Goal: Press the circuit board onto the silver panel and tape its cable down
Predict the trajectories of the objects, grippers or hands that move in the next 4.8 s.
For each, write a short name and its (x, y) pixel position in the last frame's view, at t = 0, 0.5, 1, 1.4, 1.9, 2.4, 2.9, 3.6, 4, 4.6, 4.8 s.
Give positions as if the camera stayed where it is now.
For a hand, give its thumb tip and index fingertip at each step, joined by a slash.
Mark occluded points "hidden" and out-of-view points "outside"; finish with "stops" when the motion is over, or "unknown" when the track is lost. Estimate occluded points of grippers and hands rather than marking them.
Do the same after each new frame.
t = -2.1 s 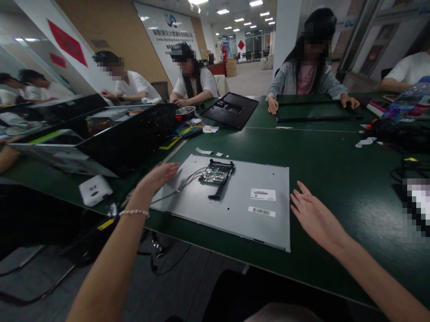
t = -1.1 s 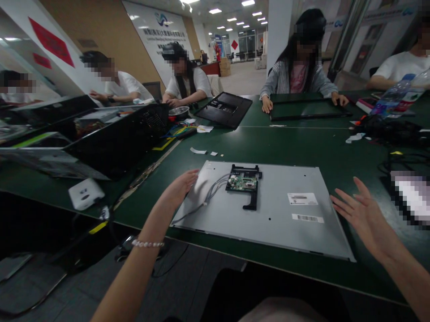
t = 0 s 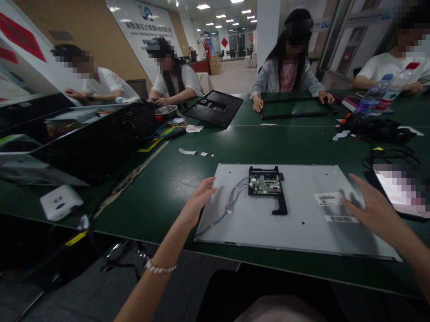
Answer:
circuit board in black bracket with cable: (265, 184) (265, 184) (271, 186) (278, 192) (280, 193) (280, 194) (277, 190) stops
short tape piece: (204, 154) (204, 154) (204, 154) (204, 154) (204, 154) (204, 154) (204, 154) (203, 152) (230, 158) (283, 170) (285, 171)
left hand: (216, 189)/(218, 181) (217, 192)/(217, 182) (219, 193)/(220, 184) (226, 200)/(227, 188) (236, 202)/(233, 184) (263, 214)/(264, 172) (263, 211)/(261, 172) (205, 153)/(203, 153) (204, 151)/(204, 155) (277, 171)/(276, 174) (280, 174)/(277, 177)
right hand: (342, 199)/(350, 177) (278, 199)/(275, 162) (281, 199)/(278, 160) (289, 205)/(288, 166) (290, 206)/(289, 169) (292, 205)/(291, 169) (289, 202)/(289, 168) (292, 193)/(292, 167) (294, 189)/(292, 166) (289, 204)/(290, 168) (288, 205)/(289, 168)

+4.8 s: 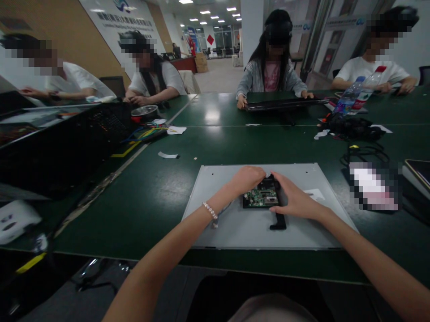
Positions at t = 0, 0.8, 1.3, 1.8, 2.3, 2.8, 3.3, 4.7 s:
long tape strip: (168, 156) (168, 156) (174, 157) (189, 165) (208, 174) (221, 199) (222, 204) (228, 207)
left hand: (263, 177)/(261, 180) (259, 173)/(259, 174) (181, 157)/(176, 152) (176, 158)/(177, 157) (202, 171)/(204, 174) (225, 215)/(229, 216) (231, 217)/(233, 216) (230, 215)/(230, 204)
right hand: (271, 209)/(271, 172) (272, 206)/(272, 172) (275, 196)/(272, 172) (275, 194)/(272, 171) (275, 195)/(272, 172) (276, 196)/(273, 172) (275, 196)/(272, 172) (296, 184)/(297, 163)

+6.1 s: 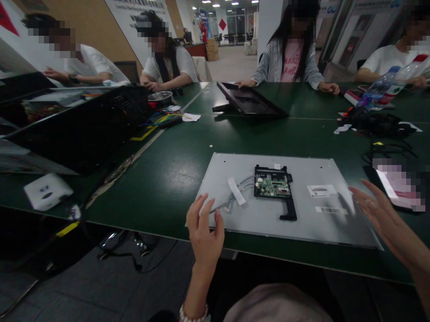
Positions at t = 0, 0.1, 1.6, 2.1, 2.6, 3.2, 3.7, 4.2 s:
silver metal panel: (278, 198) (275, 197) (251, 192) (231, 190) (219, 187) (202, 179) stops
circuit board in black bracket with cable: (273, 184) (273, 184) (273, 184) (273, 184) (273, 184) (273, 184) (199, 168) (187, 156)
left hand: (216, 213)/(215, 201) (217, 212)/(214, 199) (218, 210)/(210, 196) (216, 209)/(207, 194) (216, 210)/(207, 194) (215, 209)/(210, 195) (209, 185)/(200, 188) (197, 166)/(191, 173)

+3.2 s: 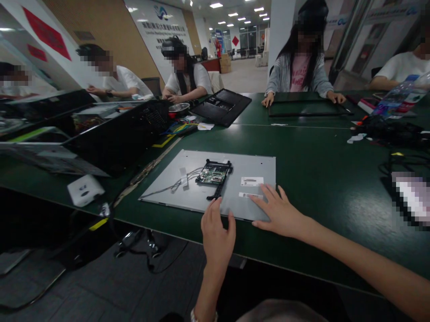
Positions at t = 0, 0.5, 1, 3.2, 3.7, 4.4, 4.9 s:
circuit board in black bracket with cable: (214, 174) (213, 173) (203, 161) (206, 167) stops
left hand: (228, 212)/(223, 198) (222, 188)/(213, 192) (211, 171)/(205, 177) (176, 155)/(174, 154) (170, 160)/(170, 160) (171, 161)/(171, 162) (174, 163)/(173, 161)
right hand: (254, 225)/(251, 197) (247, 222)/(245, 198) (245, 221)/(243, 195) (250, 223)/(245, 201) (281, 184)/(278, 175) (292, 178)/(286, 173) (297, 178)/(291, 172)

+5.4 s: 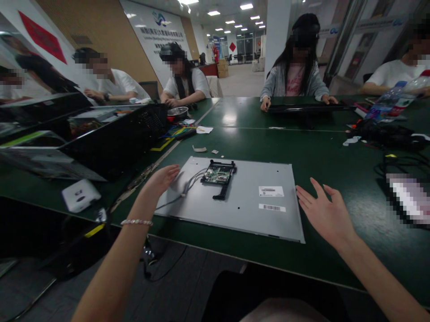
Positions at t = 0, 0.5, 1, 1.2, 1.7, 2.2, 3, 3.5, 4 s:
silver metal panel: (234, 196) (259, 202) (281, 205) (289, 207) (299, 209) stops
circuit board in black bracket with cable: (218, 174) (218, 174) (218, 174) (218, 174) (218, 174) (272, 186) (285, 190) (287, 194) (288, 197)
left hand: (177, 169)/(178, 165) (195, 173)/(198, 170) (214, 176)/(217, 173) (221, 180)/(223, 176) (231, 187)/(232, 180) (260, 203)/(267, 167) (272, 206)/(280, 169) (275, 210)/(281, 172) (271, 211)/(277, 172)
right hand: (322, 184)/(311, 177) (353, 190)/(344, 180) (375, 196)/(365, 186) (382, 199)/(370, 191) (380, 204)/(372, 196) (305, 201)/(306, 164) (300, 204)/(301, 163) (303, 206)/(304, 169) (304, 207)/(304, 172)

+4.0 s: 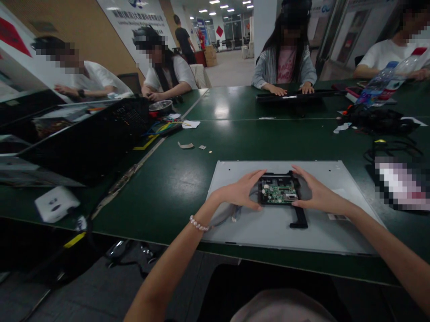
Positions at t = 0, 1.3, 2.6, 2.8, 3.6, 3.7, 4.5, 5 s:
short tape piece: (202, 147) (204, 147) (242, 152) (274, 160) (285, 171) (286, 172) (282, 170) (282, 170)
long tape strip: (185, 146) (185, 146) (185, 146) (185, 146) (185, 146) (185, 146) (189, 145) (199, 151)
left hand: (260, 209)/(266, 168) (201, 147)/(204, 145) (240, 155)/(242, 155) (271, 163)/(271, 164) (281, 173)/(283, 175) (282, 174)/(284, 175) (190, 148)/(190, 141) (187, 147)/(189, 146)

